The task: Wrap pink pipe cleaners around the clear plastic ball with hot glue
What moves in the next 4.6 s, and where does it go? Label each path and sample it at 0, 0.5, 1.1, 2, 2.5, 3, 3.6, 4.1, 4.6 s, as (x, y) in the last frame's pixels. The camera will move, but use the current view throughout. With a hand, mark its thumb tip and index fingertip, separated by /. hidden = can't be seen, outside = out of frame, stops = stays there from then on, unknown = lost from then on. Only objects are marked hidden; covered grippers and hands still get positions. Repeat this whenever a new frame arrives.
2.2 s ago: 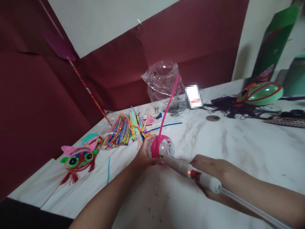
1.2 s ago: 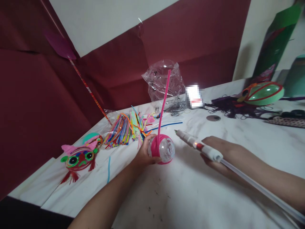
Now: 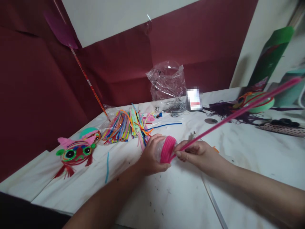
pink pipe cleaner: (234, 116) (233, 127) (214, 119) (210, 127) (204, 131) (207, 133) (200, 131) (200, 133) (200, 130)
left hand: (170, 166)/(166, 139) (172, 163)/(164, 139) (172, 161)/(164, 140) stops
right hand: (173, 152)/(176, 154) (174, 152)/(176, 154) (173, 150)/(179, 153) (174, 149)/(177, 149) (179, 145)/(179, 148) (175, 150)/(177, 150) (174, 149)/(177, 150) (175, 150)/(177, 151) (179, 145)/(177, 148)

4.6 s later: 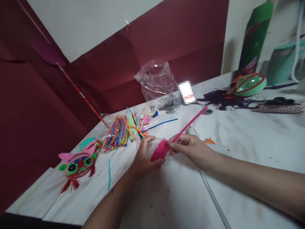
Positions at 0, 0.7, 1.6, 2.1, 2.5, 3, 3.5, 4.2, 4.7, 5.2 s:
clear plastic ball with pink wrapping: (159, 150) (153, 147) (155, 147) (158, 147) stops
white hot glue gun: (217, 149) (192, 142) (194, 136) (185, 150) (185, 154) (185, 151) (187, 151) (187, 154) (188, 148) (188, 152)
pink pipe cleaner: (187, 127) (151, 121) (149, 119) (156, 117) (156, 119) (157, 119) stops
left hand: (165, 160)/(155, 140) (152, 149)/(147, 135) (154, 149)/(148, 135) (158, 152)/(151, 135) stops
right hand: (167, 145)/(168, 147) (193, 147)/(198, 146) (206, 143)/(201, 143) (188, 159)/(189, 164) (187, 165)/(189, 169) (190, 159)/(189, 165) (191, 161)/(187, 165) (191, 164)/(186, 166) (193, 158)/(189, 163) (193, 164)/(192, 169)

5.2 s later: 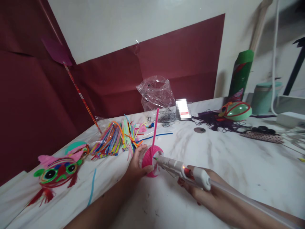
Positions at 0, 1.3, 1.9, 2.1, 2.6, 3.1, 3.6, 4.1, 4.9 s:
right hand: (186, 184)/(185, 190) (185, 185)/(181, 187) (185, 181)/(180, 183) (183, 184)/(180, 186) (183, 181)/(179, 181) (184, 183)/(180, 184) (183, 185)/(180, 186) (184, 180)/(180, 181) (184, 184)/(179, 184)

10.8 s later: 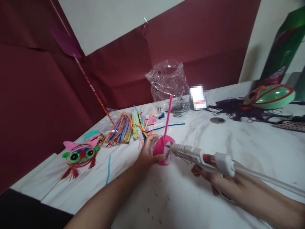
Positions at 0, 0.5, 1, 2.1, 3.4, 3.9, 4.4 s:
right hand: (204, 167)/(196, 175) (201, 171)/(194, 174) (203, 167)/(195, 172) (201, 170)/(194, 173) stops

